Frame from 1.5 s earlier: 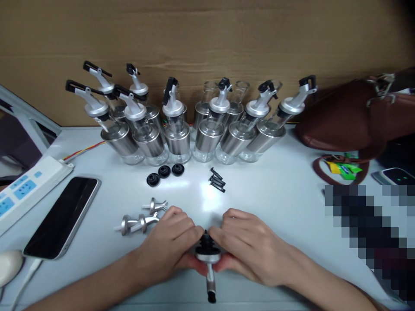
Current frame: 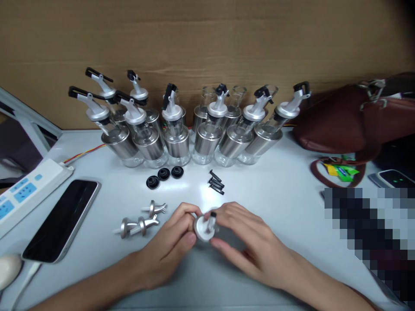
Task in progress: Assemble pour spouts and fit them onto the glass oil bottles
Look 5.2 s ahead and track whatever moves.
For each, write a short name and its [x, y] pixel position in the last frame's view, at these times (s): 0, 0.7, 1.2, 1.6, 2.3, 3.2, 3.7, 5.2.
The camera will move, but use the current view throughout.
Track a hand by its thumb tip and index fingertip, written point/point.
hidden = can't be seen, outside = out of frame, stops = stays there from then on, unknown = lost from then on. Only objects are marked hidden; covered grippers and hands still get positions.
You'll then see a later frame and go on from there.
silver pour spout with black stopper: [205, 227] [202, 220] [203, 224] [197, 224] [207, 236] [206, 235] stops
black spout lever: [217, 189] [217, 189] [217, 189] [219, 201] [213, 203] [209, 209] [210, 212] [206, 219]
left hand: [194, 230]/[193, 244] [200, 238]/[194, 226] [202, 244]/[205, 220] [201, 238]/[209, 220] [206, 250]/[212, 234] [202, 249]/[210, 232] [204, 251]/[212, 233] [201, 249]/[212, 237]
right hand: [213, 240]/[207, 227] [207, 238]/[206, 237] [220, 211]/[215, 206] [225, 206]/[224, 202] [224, 209]/[224, 215] [220, 220]/[220, 227] [214, 232]/[217, 223] [206, 254]/[210, 238]

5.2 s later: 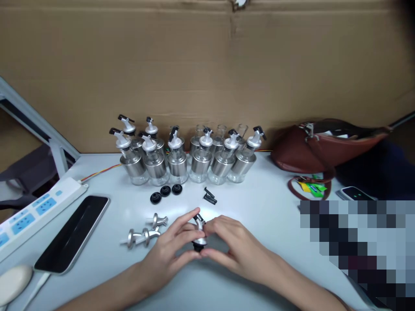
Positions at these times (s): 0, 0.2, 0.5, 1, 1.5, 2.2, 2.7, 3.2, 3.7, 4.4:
silver pour spout with black stopper: [199, 239] [198, 242] [197, 247] [206, 264] [233, 197] [276, 175] [377, 156] [293, 270] outside outside
black spout lever: [200, 219] [199, 221] [197, 225] [208, 241] [237, 167] [276, 136] hidden [301, 212] [251, 288] [245, 279]
glass oil bottle with steel sleeve: [178, 149] [178, 149] [178, 149] [178, 149] [178, 149] [178, 149] [172, 67] [222, 296] [216, 284] [218, 302]
left hand: [197, 250]/[205, 238] [194, 251]/[204, 241] [192, 255]/[201, 247] [205, 281]/[211, 264] [200, 174]/[201, 132] [177, 134]/[175, 127] outside outside/[236, 276] outside/[220, 275] outside
right hand: [201, 253]/[205, 241] [199, 253]/[204, 244] [199, 255]/[202, 248] [219, 274]/[210, 266] [234, 219]/[247, 190] [289, 192]/[274, 170] unknown

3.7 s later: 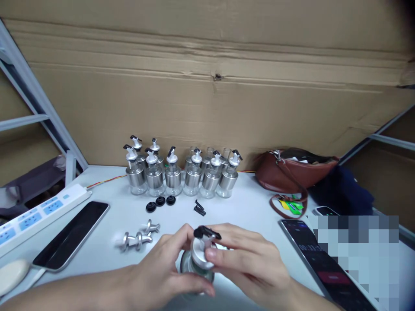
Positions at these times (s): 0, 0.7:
left hand: [215, 295]/[199, 256] [206, 289]/[213, 250]

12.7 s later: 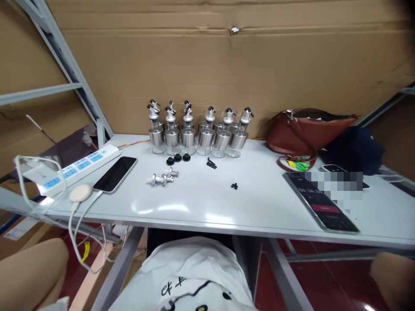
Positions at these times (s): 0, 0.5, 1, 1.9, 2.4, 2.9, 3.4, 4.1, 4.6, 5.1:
silver pour spout: [172, 173] [172, 173] [172, 176] [204, 167] [204, 164] [212, 167] [213, 171] [215, 170] [215, 172] [215, 173]
small black spout cap: hidden hidden hidden hidden hidden hidden [235, 186] [225, 164] [225, 165] [222, 167]

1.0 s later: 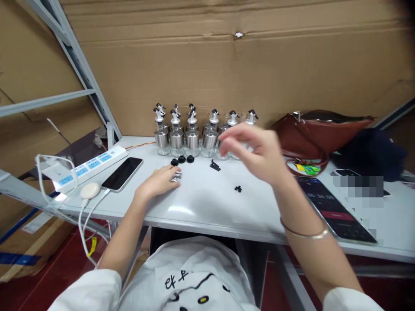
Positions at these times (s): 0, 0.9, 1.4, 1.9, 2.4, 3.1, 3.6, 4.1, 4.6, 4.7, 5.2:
silver pour spout: [176, 176] [208, 169] [208, 165] [217, 169] [217, 173] [219, 172] [219, 174] [220, 175] [225, 180] stops
small black spout cap: hidden hidden hidden hidden [238, 188] [228, 165] [228, 166] [225, 168] hidden hidden hidden
left hand: [178, 180]/[181, 172] [207, 158]/[210, 170] [219, 163]/[215, 168] [224, 182]/[228, 174] [225, 182]/[228, 173] [224, 183]/[227, 174] [222, 183]/[224, 178] [222, 187]/[225, 179] [226, 197]/[229, 187] [226, 198]/[229, 187] [226, 194]/[229, 185]

